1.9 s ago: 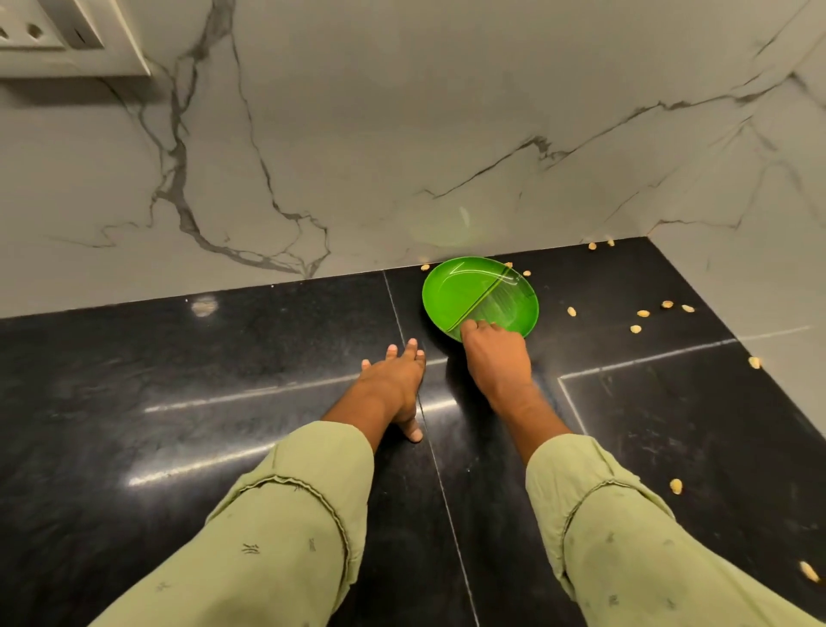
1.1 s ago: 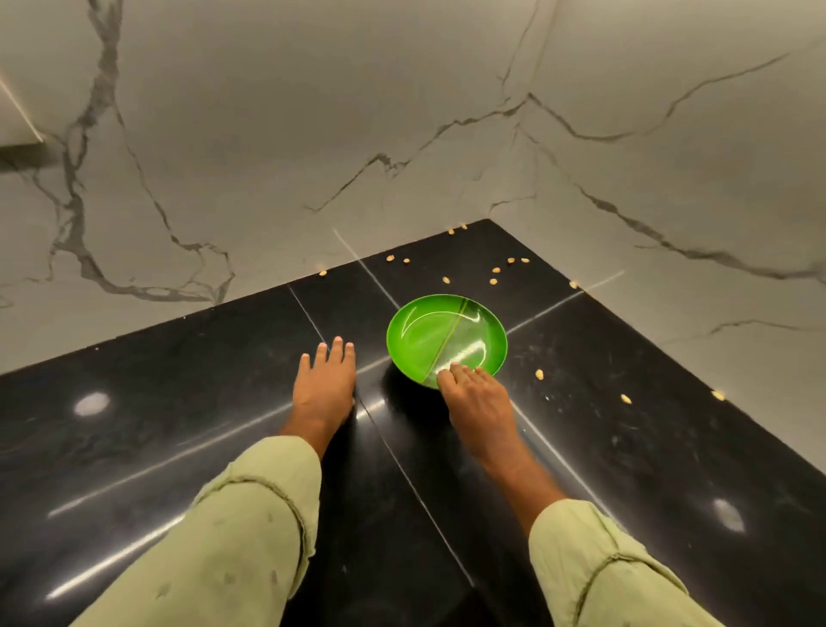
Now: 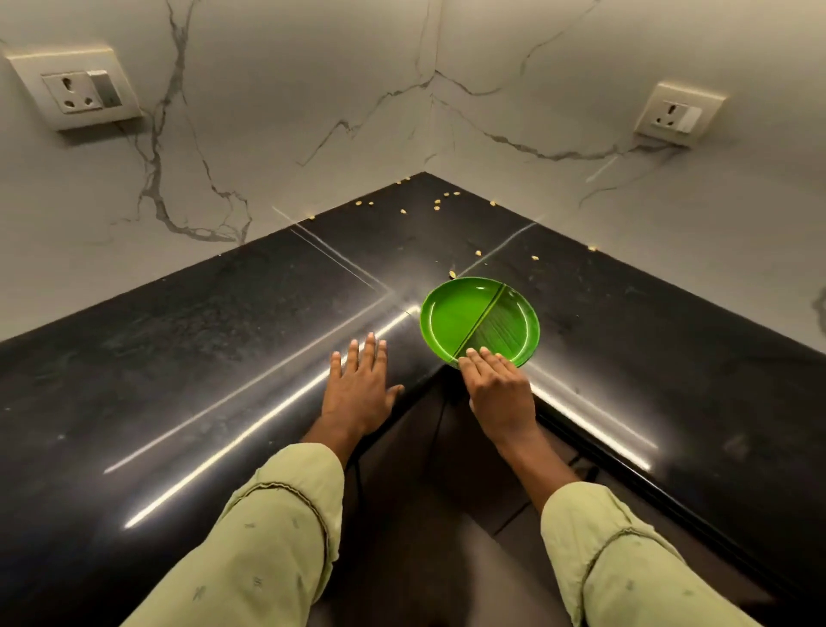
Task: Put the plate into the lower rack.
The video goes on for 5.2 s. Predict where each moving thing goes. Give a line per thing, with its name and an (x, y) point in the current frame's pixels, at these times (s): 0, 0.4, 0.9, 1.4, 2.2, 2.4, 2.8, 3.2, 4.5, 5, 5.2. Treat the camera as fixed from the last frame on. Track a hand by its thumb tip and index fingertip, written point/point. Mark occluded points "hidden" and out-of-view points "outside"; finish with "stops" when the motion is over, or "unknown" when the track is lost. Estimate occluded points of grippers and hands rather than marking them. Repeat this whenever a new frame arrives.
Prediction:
green divided plate: (479, 322) (560, 401) outside outside outside outside outside outside outside outside outside
left hand: (400, 381)/(381, 336) (452, 471)/(429, 408) outside outside outside outside outside outside outside outside outside
right hand: (473, 372)/(466, 364) (554, 476)/(548, 459) outside outside outside outside outside outside outside outside outside

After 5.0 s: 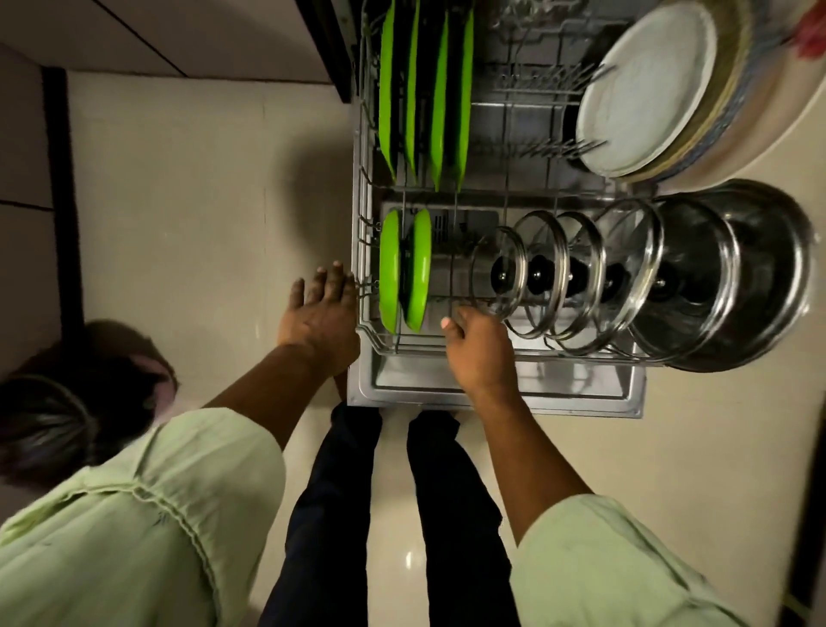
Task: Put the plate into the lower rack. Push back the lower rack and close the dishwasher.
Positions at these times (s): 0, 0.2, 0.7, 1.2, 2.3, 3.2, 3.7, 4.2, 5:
lower dishwasher wire rack: (514, 194) (514, 194) (514, 194) (514, 194) (543, 196) (558, 115) (576, 72) (578, 30) (569, 31)
left hand: (349, 327)/(347, 267) (376, 362)/(365, 305) (418, 442)/(412, 381) (470, 422)/(461, 371) (477, 298)/(463, 258) (481, 208)/(474, 140) (489, 160)/(476, 86) (487, 116)/(478, 29) (484, 82)/outside
right hand: (447, 316)/(451, 313) (490, 351)/(495, 336) (559, 427)/(572, 396) (586, 411)/(614, 364) (565, 296)/(617, 265) (571, 210)/(626, 146) (576, 164)/(633, 90) (580, 114)/(636, 30) (589, 82)/outside

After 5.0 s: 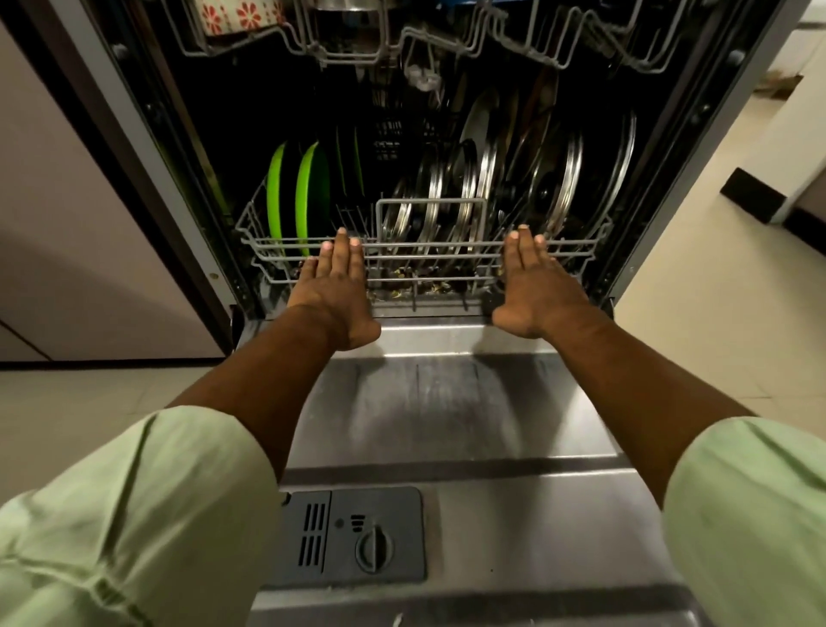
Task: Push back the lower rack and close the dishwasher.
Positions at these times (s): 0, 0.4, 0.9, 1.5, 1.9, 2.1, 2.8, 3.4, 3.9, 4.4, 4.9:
lower dishwasher wire rack: (426, 213) (452, 212) (452, 212) (452, 212) (452, 212) (452, 212) (452, 212) (452, 212) (452, 212) hidden hidden
stainless steel dishwasher door: (471, 582) (471, 582) (471, 582) (471, 582) (471, 582) (471, 582) outside outside (564, 615) (550, 294) (509, 222)
left hand: (372, 319)/(352, 236) (378, 322)/(363, 254) (455, 529)/(421, 388) unknown
right hand: (497, 311)/(513, 229) (469, 323)/(496, 260) (544, 510)/(575, 389) unknown

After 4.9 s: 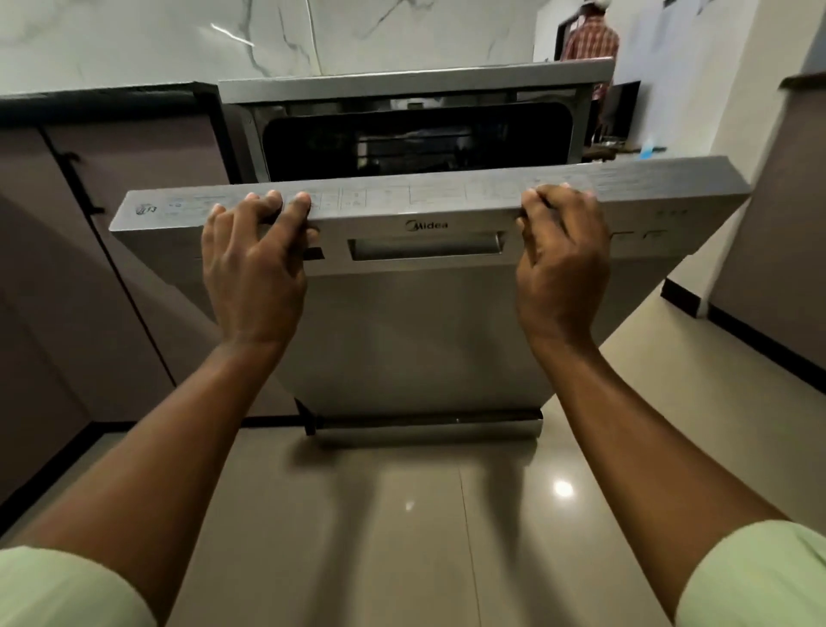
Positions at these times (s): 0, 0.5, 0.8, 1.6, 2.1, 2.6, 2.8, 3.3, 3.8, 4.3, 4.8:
stainless steel dishwasher door: (423, 323) (420, 306) (415, 300) (422, 272) (423, 261) (426, 259) (436, 265) stops
left hand: (304, 226)/(290, 189) (309, 175)/(303, 155) (314, 157)/(309, 133) (342, 134)/(323, 100) (356, 130)/(330, 95) (351, 137)/(331, 103) (347, 180)/(317, 142) (317, 198)/(269, 137) stops
right hand: (531, 210)/(538, 185) (519, 166)/(527, 144) (512, 147)/(521, 128) (491, 113)/(502, 89) (477, 116)/(489, 88) (474, 121)/(487, 92) (432, 160)/(440, 129) (356, 195)/(339, 164) (340, 195)/(320, 176) stops

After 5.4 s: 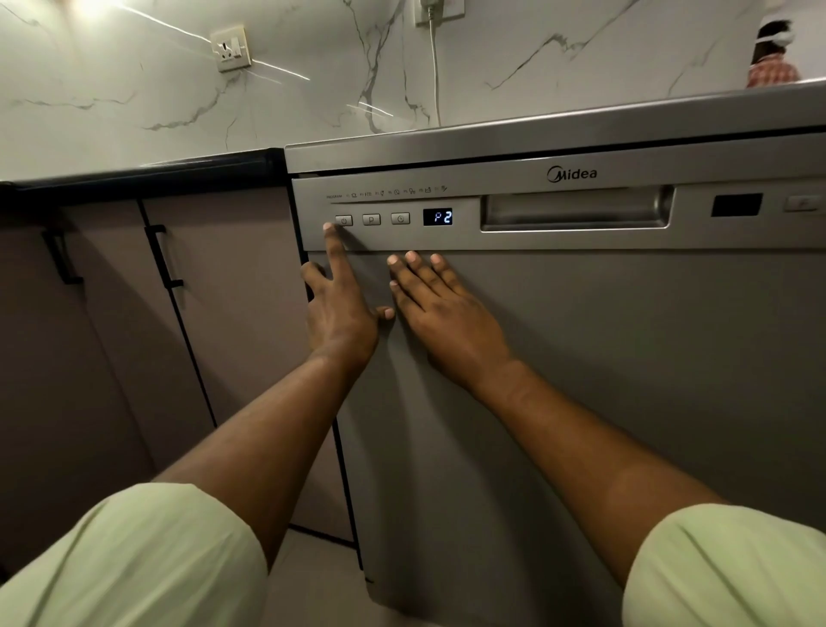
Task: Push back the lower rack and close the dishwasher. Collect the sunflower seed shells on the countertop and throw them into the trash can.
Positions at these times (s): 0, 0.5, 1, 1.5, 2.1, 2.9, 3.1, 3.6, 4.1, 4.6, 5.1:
left hand: (385, 304)/(327, 218) (387, 304)/(310, 257) (385, 307)/(312, 262) (383, 346)/(331, 302) (248, 310)/(214, 252) outside outside outside outside outside (11, 156)/(13, 155)
right hand: (426, 310)/(392, 274) (427, 307)/(397, 275) (436, 316)/(416, 272) (420, 353)/(440, 289) (293, 312)/(343, 224) outside outside outside (4, 24)/outside (32, 88)/(60, 68) (50, 159)/(75, 154)

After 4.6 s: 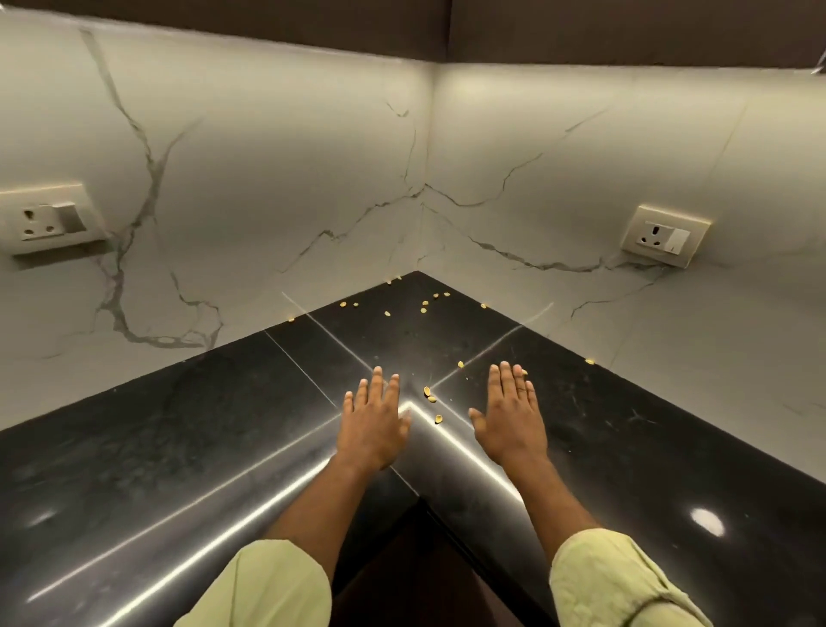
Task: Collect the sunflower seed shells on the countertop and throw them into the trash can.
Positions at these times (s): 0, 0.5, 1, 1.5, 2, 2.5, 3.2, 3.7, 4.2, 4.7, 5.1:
sunflower seed shell: (439, 419) (439, 419) hidden hidden hidden (464, 401) (468, 400) (470, 399) (484, 400) (498, 402) (510, 403)
sunflower seed shell: (427, 390) (427, 390) (427, 390) (427, 396) (409, 396) (390, 396) (397, 398) (403, 399) hidden hidden hidden
sunflower seed shell: (431, 399) (431, 399) (431, 399) (431, 399) (431, 399) (431, 399) (433, 401) (468, 389) (484, 392) (499, 394) (511, 397)
sunflower seed shell: (461, 365) (461, 365) (461, 365) (461, 365) (461, 365) (461, 365) (461, 365) (461, 365) (461, 365) (473, 368) (484, 371)
left hand: (409, 411)/(394, 368) (404, 407)/(397, 381) (411, 407)/(402, 390) (429, 391)/(434, 379) (415, 390)/(416, 391) (383, 376)/(405, 380) (382, 376)/(396, 384) (400, 373)/(417, 377) (463, 360)/(455, 352) (460, 360)/(463, 360) (489, 365)/(492, 367)
right hand: (472, 403)/(499, 360) (436, 410)/(449, 382) (427, 419)/(437, 406) (428, 423)/(439, 421) (461, 385)/(460, 394) (471, 371)/(457, 393) (430, 400)/(435, 401) (469, 384)/(458, 384) (502, 371)/(490, 385) (499, 371)/(487, 387) (514, 370)/(497, 385)

